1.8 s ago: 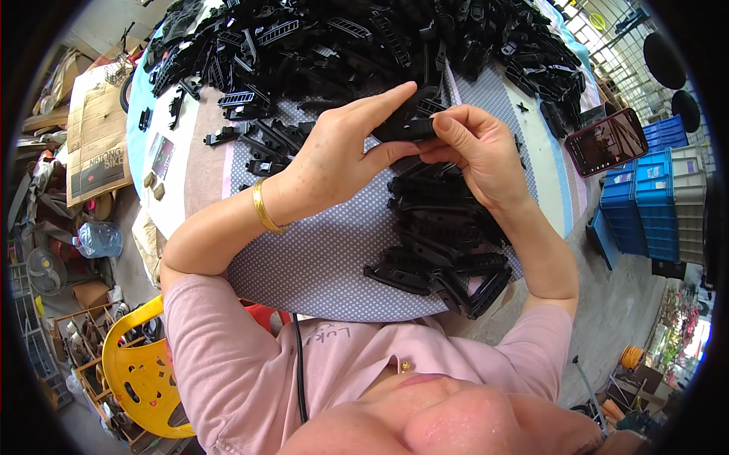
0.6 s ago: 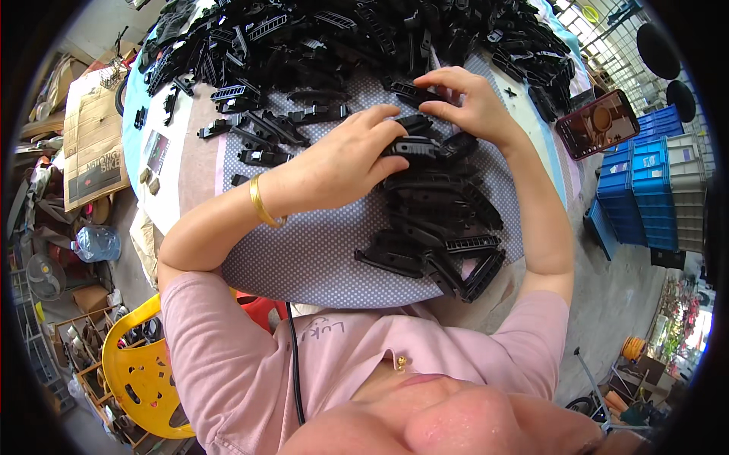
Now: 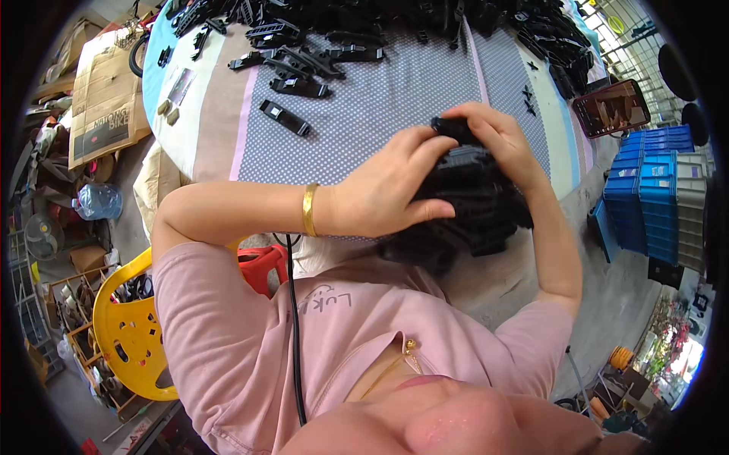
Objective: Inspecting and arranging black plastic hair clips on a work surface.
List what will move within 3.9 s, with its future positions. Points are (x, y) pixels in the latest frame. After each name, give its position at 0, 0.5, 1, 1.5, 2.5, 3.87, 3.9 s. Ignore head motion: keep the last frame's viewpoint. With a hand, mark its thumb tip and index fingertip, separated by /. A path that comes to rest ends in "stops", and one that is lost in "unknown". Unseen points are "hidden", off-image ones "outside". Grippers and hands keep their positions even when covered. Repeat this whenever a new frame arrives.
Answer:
bunch of black hair clips: (461, 205) (448, 255) hidden hidden hidden hidden hidden
bunch of black clip parts: (298, 74) (298, 74) (354, 47) (419, 48) (427, 51) stops
left hand: (444, 214)/(449, 143) (357, 240)/(404, 173) (363, 87)/(345, 15) (429, 90)/(429, 23) (425, 48)/(414, 38) (426, 61)/(438, 34) (427, 61)/(439, 35)
right hand: (469, 121)/(447, 118) (470, 270)/(460, 238) (536, 42)/(546, 29) (465, 14)/(476, 25) (492, 28)/(490, 18) (451, 76)/(453, 40) (452, 76)/(454, 40)

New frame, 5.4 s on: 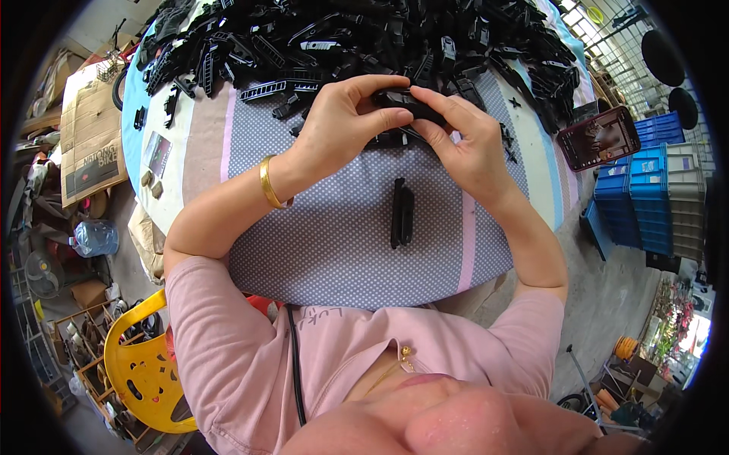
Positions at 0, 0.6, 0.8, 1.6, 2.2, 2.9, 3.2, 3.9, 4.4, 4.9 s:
black plastic hair clip: (408, 105) (420, 126) (424, 205) (408, 184) stops
black plastic hair clip: hidden hidden hidden (410, 120) (415, 115) (424, 219) (433, 270) stops
left hand: (403, 116)/(404, 86) (415, 149)/(422, 118) (405, 214)/(417, 182) (389, 120)/(394, 96) (395, 127)/(406, 91) (414, 209)/(427, 186) (413, 153)/(429, 132) (409, 114)/(417, 86) (404, 121)/(415, 89) (398, 121)/(411, 91)
right hand: (417, 126)/(419, 86) (436, 144)/(437, 117) (465, 106)/(475, 91) (428, 124)/(415, 102) (427, 121)/(434, 83) (488, 126)/(487, 92) (492, 132)/(485, 97) (442, 96)/(423, 98) (434, 104)/(430, 89) (417, 142)/(428, 99)

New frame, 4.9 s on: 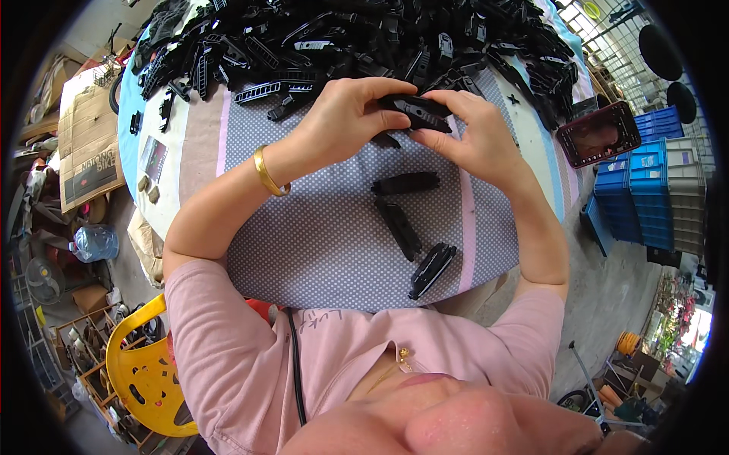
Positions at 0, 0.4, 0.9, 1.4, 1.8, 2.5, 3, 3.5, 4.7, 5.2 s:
black plastic hair clip: (415, 113) (426, 160) (420, 224) stops
black plastic hair clip: hidden hidden hidden (386, 101) (413, 112) (423, 121) (441, 200) stops
black plastic hair clip: hidden hidden hidden hidden hidden hidden hidden (414, 111) (415, 121) (422, 186)
left hand: (395, 120)/(408, 89) (406, 172)/(423, 143) (368, 138)/(381, 123) (393, 83)/(397, 92) (393, 80)/(410, 103) (404, 137)/(416, 105) (405, 160)/(414, 134) (388, 130)/(402, 106) (397, 135)/(417, 99) (407, 162)/(416, 135)
right hand: (415, 141)/(426, 97) (452, 121)/(444, 98) (478, 109)/(478, 82) (477, 129)/(477, 106) (438, 108)/(440, 101) (427, 140)/(429, 103) (457, 115)/(467, 91) (454, 122)/(451, 86) (421, 144)/(421, 105) (430, 115)/(429, 87)

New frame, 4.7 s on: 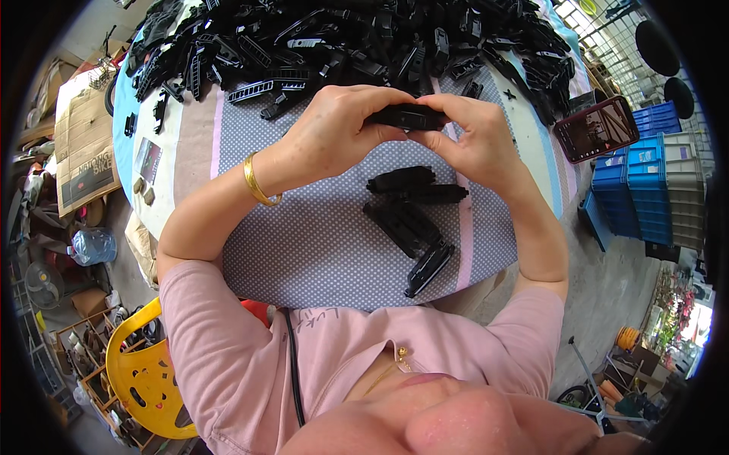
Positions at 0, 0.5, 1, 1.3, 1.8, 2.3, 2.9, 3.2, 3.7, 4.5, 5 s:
black plastic hair clip: (408, 117) (417, 183) (413, 145) stops
black plastic hair clip: hidden hidden (398, 93) (390, 104) (399, 96) (392, 103) (414, 116) (423, 155) (414, 268) stops
black plastic hair clip: hidden hidden hidden hidden hidden hidden hidden hidden (327, 116) (387, 130) (382, 129)
left hand: (391, 132)/(410, 95) (401, 159)/(410, 132) (380, 97)/(390, 83) (377, 103)/(402, 87) (382, 110)/(395, 75) (403, 123)/(398, 87) (393, 127)/(409, 95) (405, 175)/(422, 145) (327, 135)/(316, 112) (386, 150)/(391, 107) (380, 144)/(383, 104)
right hand: (415, 140)/(415, 101) (424, 112)/(423, 83) (456, 85)/(440, 73) (417, 117)/(401, 100) (429, 105)/(417, 91) (415, 117)/(408, 93) (417, 141)/(422, 98) (453, 132)/(442, 108) (468, 101)/(452, 83) (398, 144)/(387, 115) (400, 157)/(399, 109)

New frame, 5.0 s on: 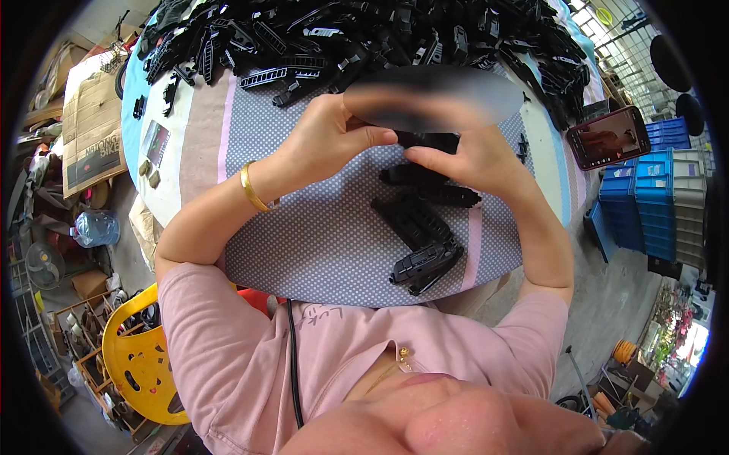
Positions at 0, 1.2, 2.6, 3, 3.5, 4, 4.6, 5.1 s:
black plastic hair clip: (399, 121) (416, 199) stops
black plastic hair clip: hidden (383, 91) (404, 128) (403, 128) (410, 156) (451, 247) stops
left hand: (394, 137)/(399, 98) (381, 105)/(377, 81) (386, 152)/(397, 113) (392, 147)/(402, 111) (388, 168)/(398, 137) (379, 117)/(402, 93) (385, 123)/(392, 88) (363, 133)/(395, 91)
right hand: (414, 152)/(415, 103) (462, 108)/(462, 74) (414, 152)/(412, 110) (411, 145)/(411, 111) (445, 96)/(443, 74) (475, 84)/(480, 57) (424, 117)/(419, 91) (409, 133)/(412, 105)

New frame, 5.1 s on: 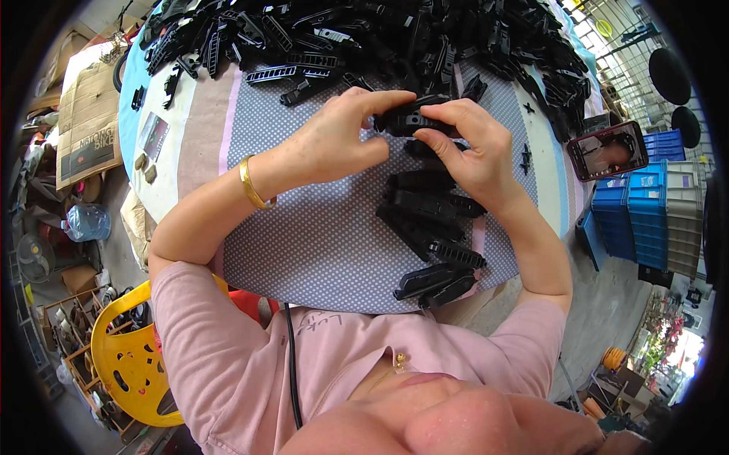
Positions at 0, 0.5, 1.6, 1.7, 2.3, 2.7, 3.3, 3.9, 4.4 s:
black plastic hair clip: (412, 118) (416, 142) (387, 186) stops
black plastic hair clip: hidden (368, 94) (384, 106) (383, 106) (395, 110) (415, 125) (416, 146) (416, 215) (416, 215)
left hand: (372, 137)/(406, 96) (393, 157)/(412, 117) (371, 116)/(389, 96) (361, 112)/(378, 93) (387, 101)/(399, 106) (400, 134)/(402, 124) (391, 156)/(410, 121) (399, 151)/(408, 125) (383, 99)/(394, 87)
right hand: (419, 139)/(423, 111) (420, 162)/(423, 115) (481, 104)/(468, 77) (480, 105)/(468, 78) (443, 130)/(417, 105) (417, 141)/(425, 112) (418, 170)/(423, 123) (525, 89)/(535, 73) (445, 124)/(437, 94)

